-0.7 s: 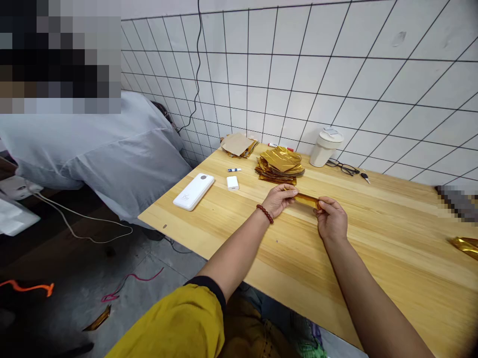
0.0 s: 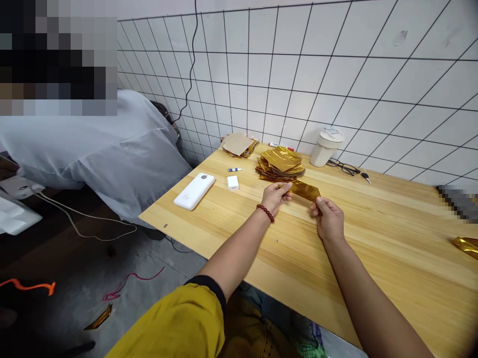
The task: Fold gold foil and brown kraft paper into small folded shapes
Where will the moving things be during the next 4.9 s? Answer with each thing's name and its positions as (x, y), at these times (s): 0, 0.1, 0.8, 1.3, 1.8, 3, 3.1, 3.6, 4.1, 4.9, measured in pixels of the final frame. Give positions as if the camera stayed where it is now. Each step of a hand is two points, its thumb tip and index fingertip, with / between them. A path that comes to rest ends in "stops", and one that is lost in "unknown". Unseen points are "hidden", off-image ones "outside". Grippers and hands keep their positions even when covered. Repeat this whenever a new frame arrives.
folded gold foil paper: (305, 191) (308, 192) (302, 195) (297, 193) (302, 205) (301, 195) (301, 195) (298, 195) stops
left hand: (294, 183)/(289, 185) (298, 186)/(292, 181) (305, 195)/(301, 191) (301, 190)/(297, 188) (306, 194)/(302, 198) (293, 183)/(288, 187) (293, 183)/(287, 187) (286, 180)/(285, 182) (285, 182)/(285, 181) (287, 188)/(287, 182)

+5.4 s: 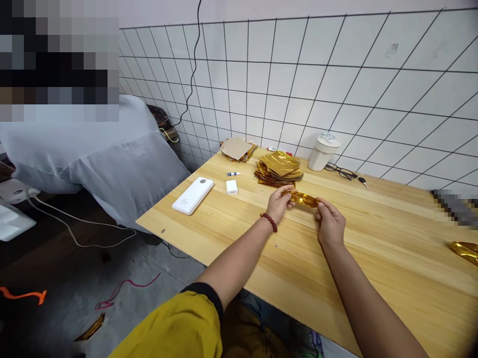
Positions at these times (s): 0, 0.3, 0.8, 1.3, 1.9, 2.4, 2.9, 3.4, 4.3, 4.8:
left hand: (293, 194)/(295, 187) (294, 191)/(296, 185) (299, 195)/(299, 186) (301, 195)/(301, 187) (297, 189)/(299, 186) (297, 189)/(297, 183) (304, 194)/(306, 191) (301, 192)/(306, 191) (297, 190)/(300, 189) (299, 191)/(301, 190)

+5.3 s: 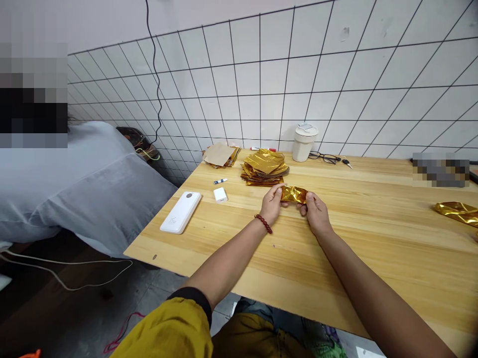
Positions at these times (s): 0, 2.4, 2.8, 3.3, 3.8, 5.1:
left hand: (284, 186)/(288, 185) (279, 184)/(280, 180) (290, 196)/(289, 189) (295, 195)/(294, 186) (296, 195)/(294, 187) (286, 195)/(281, 185)
right hand: (308, 192)/(299, 197) (313, 192)/(315, 192) (307, 191)/(303, 191) (307, 192)/(299, 193) (316, 189)/(309, 190) (291, 204)/(291, 196)

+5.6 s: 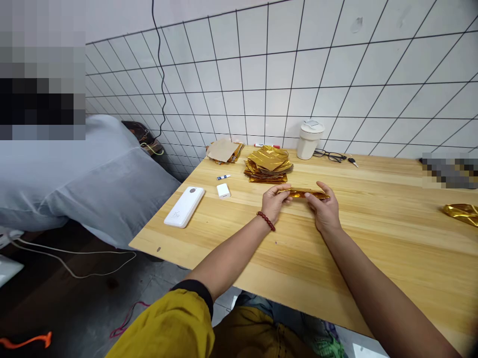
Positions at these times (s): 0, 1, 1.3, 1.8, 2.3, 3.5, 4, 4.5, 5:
folded gold foil paper: (302, 193) (304, 196) (301, 194) (292, 192) (295, 194) (299, 191) (300, 198) (306, 197) (303, 190)
left hand: (292, 192)/(290, 188) (299, 197)/(301, 193) (296, 193)/(294, 183) (299, 196)/(280, 177) (286, 191)/(285, 182) (289, 185)/(289, 187) (293, 185)/(294, 184) (299, 189)/(298, 183) (290, 184)/(290, 182)
right hand: (307, 195)/(316, 183) (316, 197)/(313, 188) (314, 193)/(312, 187) (304, 196)/(301, 187) (307, 197)/(302, 189) (310, 190)/(307, 196) (314, 190)/(309, 196) (319, 188)/(309, 191) (317, 188)/(315, 190)

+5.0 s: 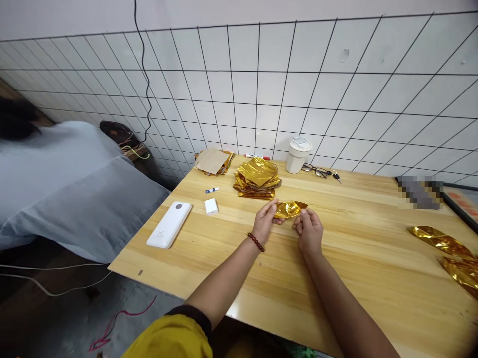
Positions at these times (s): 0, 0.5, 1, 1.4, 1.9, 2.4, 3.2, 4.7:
left hand: (278, 205)/(279, 199) (276, 205)/(277, 201) (288, 213)/(277, 201) (284, 211)/(283, 207) (276, 205)/(276, 201) (279, 207)/(281, 203) (278, 206)/(280, 202) (279, 213)/(274, 212)
right hand: (303, 210)/(301, 210) (298, 212)/(294, 212) (299, 212)/(301, 212) (287, 217)/(290, 213) (298, 213)/(295, 208) (297, 213)/(295, 212) (300, 213)/(297, 209) (292, 216)/(297, 206)

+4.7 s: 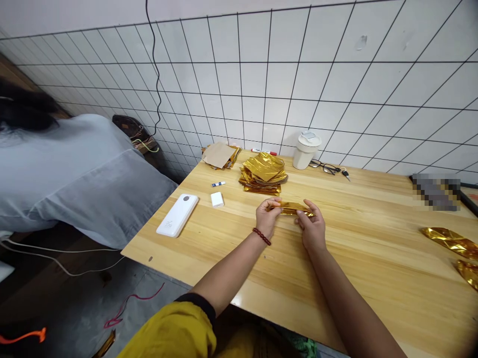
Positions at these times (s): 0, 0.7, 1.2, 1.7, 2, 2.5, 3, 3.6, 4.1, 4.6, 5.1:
left hand: (284, 208)/(279, 206) (287, 208)/(287, 203) (289, 205)/(290, 198) (284, 202)/(286, 196) (288, 205)/(291, 200) (287, 204)/(286, 194) (272, 193)/(275, 190) (289, 207)/(286, 193) (297, 217)/(297, 210) (286, 203)/(286, 200) (290, 207)/(291, 201)
right hand: (297, 211)/(303, 202) (303, 211)/(305, 202) (314, 207)/(302, 204) (310, 207)/(302, 213) (313, 208)/(303, 213) (314, 209)/(305, 205) (304, 209)/(302, 206) (305, 209)/(305, 207) (308, 208)/(308, 202) (309, 207)/(302, 212) (310, 207)/(307, 207)

